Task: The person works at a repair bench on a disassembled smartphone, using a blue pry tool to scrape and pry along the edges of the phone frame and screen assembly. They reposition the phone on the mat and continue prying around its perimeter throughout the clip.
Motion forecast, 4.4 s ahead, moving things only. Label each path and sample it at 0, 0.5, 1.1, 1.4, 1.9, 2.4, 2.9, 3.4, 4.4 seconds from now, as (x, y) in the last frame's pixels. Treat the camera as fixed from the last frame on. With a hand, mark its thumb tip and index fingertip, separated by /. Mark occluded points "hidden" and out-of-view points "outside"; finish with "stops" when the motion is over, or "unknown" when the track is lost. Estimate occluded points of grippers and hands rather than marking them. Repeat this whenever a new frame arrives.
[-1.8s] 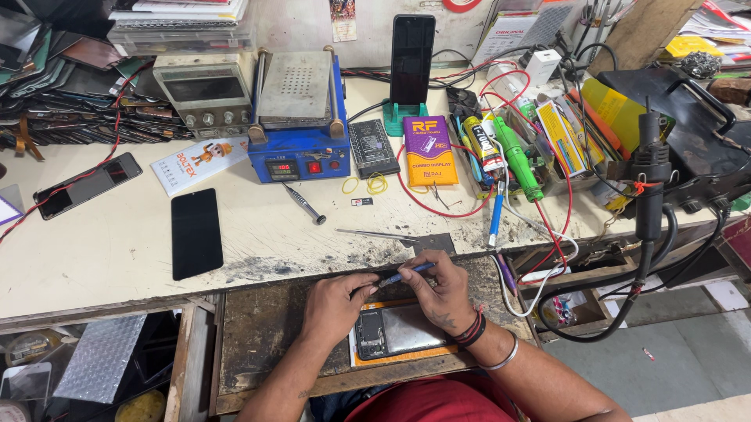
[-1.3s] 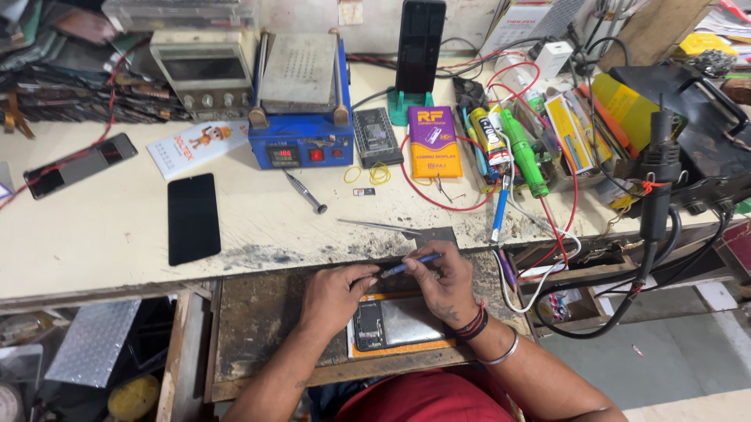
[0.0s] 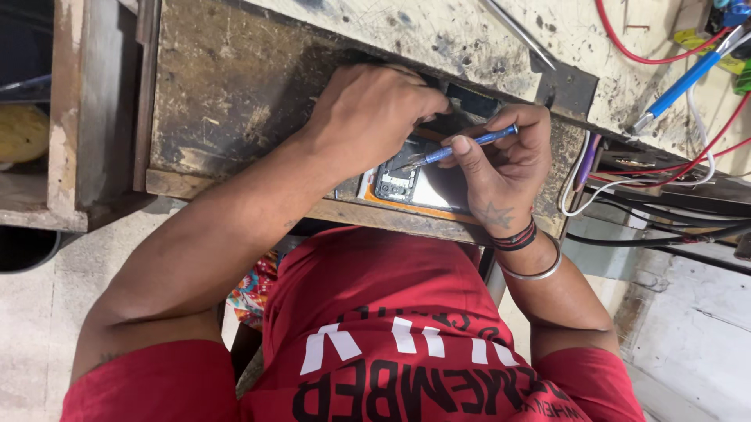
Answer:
blue precision screwdriver / pry tool: (462, 147) (452, 149) (452, 150) (454, 159) (418, 181) (418, 188) (419, 196) hidden hidden
left hand: (411, 111)/(436, 109) (414, 112)/(424, 115) (415, 111)/(423, 114) (416, 112)/(425, 113) (424, 112)/(449, 106) (432, 113)/(446, 108) (424, 107)/(451, 102) (415, 107)/(441, 102) (401, 104)/(425, 86)
right hand: (460, 137)/(496, 128) (450, 139)/(485, 126) (449, 140)/(484, 129) (444, 151)/(486, 142) (408, 186)/(424, 178) (411, 181)/(405, 180) (390, 198)/(399, 174) (391, 184)/(398, 160) (376, 167)/(374, 145)

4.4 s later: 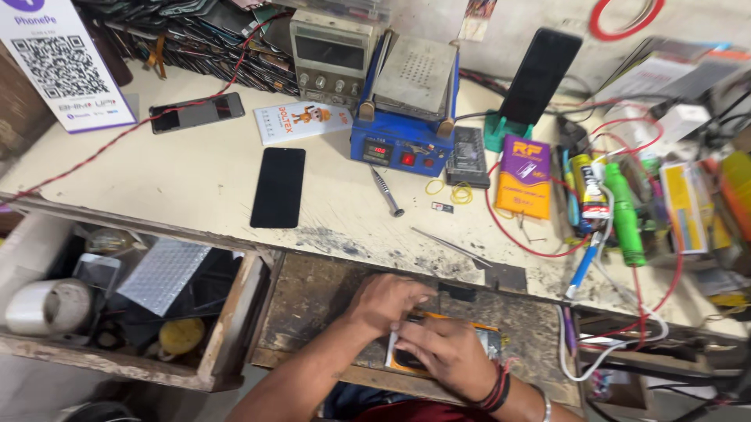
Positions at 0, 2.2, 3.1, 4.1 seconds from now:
right hand: (400, 349)/(394, 330) (422, 349)/(414, 341) (397, 371)/(380, 357) (405, 374)/(380, 366)

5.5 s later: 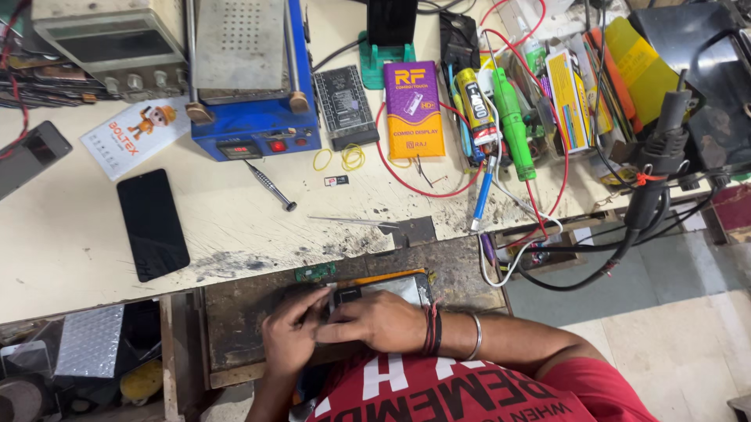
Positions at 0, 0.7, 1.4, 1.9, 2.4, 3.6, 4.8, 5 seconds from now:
blue precision screwdriver / pry tool: hidden (368, 284) (377, 284) hidden hidden (456, 284) (457, 310) (450, 313)
left hand: (318, 305)/(323, 288) (351, 292)/(349, 280) (346, 292)/(348, 278) (346, 293)/(346, 281) (345, 297)/(348, 281) (357, 342)/(332, 277) (355, 338)/(339, 281) (356, 337)/(339, 280)
right hand: (349, 328)/(319, 334) (371, 288)/(379, 268) (372, 288)/(381, 271) (368, 296)/(372, 281) (369, 306)/(367, 292) (448, 283)/(477, 262) (447, 308)/(469, 293) (445, 311)/(453, 300)

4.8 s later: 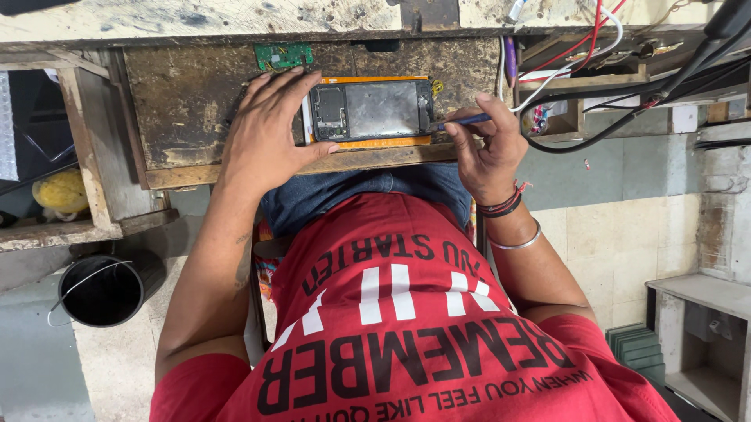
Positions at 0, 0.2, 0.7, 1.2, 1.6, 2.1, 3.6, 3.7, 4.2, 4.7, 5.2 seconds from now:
blue precision screwdriver / pry tool: (462, 122) (455, 120) (442, 118) (436, 116) (446, 116) (448, 116) (437, 109) (438, 106) outside outside (430, 84)
left hand: (331, 153)/(313, 70) (332, 152)/(313, 69) (332, 150)/(313, 71) (333, 149)/(314, 69) (331, 146)/(312, 69) (332, 147)/(313, 69) (334, 146)/(315, 68) (334, 148)/(315, 70) (335, 148)/(312, 70) (338, 146)/(316, 69) (364, 107)/(361, 69)
right hand: (448, 123)/(484, 95) (446, 123)/(466, 96) (434, 125)/(442, 96) (430, 124)/(435, 94) (429, 120)/(445, 88) (436, 120)/(448, 87) (428, 123)/(439, 82) (432, 122)/(438, 79) outside outside (427, 84)/(464, 67)

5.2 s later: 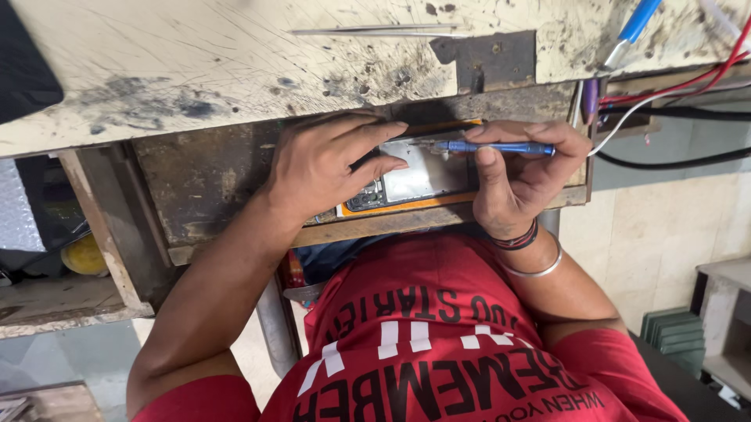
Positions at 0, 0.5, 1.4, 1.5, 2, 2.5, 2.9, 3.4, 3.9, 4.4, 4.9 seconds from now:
blue precision screwdriver / pry tool: (488, 147) (468, 148) (457, 141) (457, 142) (451, 137) (455, 141) (454, 146) (559, 155) (560, 170) (560, 173) (574, 153)
left hand: (405, 170)/(402, 126) (397, 151)/(394, 137) (393, 143)/(397, 133) (396, 142)/(397, 132) (397, 137)/(395, 120) (398, 139)/(395, 122) (399, 142)/(402, 125) (403, 155)/(402, 114) (396, 143)/(399, 116) (393, 140)/(397, 117) (385, 128)/(394, 113)
right hand: (483, 146)/(534, 131) (462, 149)/(507, 136) (454, 138)/(489, 128) (455, 140)/(487, 129) (451, 136)/(484, 125) (449, 141)/(483, 131) (451, 145)/(486, 139) (550, 148)/(620, 137) (547, 167)/(610, 153) (548, 170)/(609, 157) (565, 149)/(634, 134)

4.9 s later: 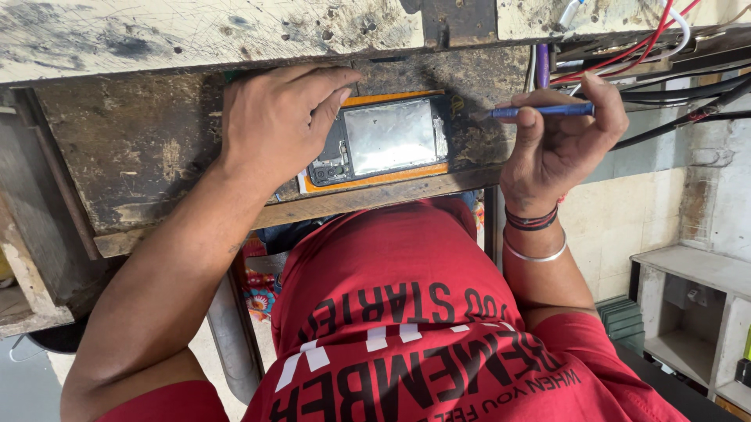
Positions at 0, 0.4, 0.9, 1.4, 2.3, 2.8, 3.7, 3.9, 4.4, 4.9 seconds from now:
blue precision screwdriver / pry tool: (534, 111) (496, 106) (399, 145) (363, 162) hidden hidden hidden hidden outside outside
left hand: (346, 91)/(355, 74) (324, 86)/(348, 56) (337, 81)/(330, 64) (343, 87)/(346, 55) (343, 87)/(348, 50) (356, 94)/(353, 53) (353, 103)/(350, 60) (355, 103)/(352, 58) (358, 97)/(353, 52) (365, 90)/(358, 46)
right hand: (525, 108)/(587, 87) (487, 102)/(551, 72) (389, 153)/(424, 108) (358, 169)/(377, 131) (337, 200)/(324, 196) (330, 194)/(308, 194) (320, 197)/(305, 189) (334, 177)/(319, 154) outside outside

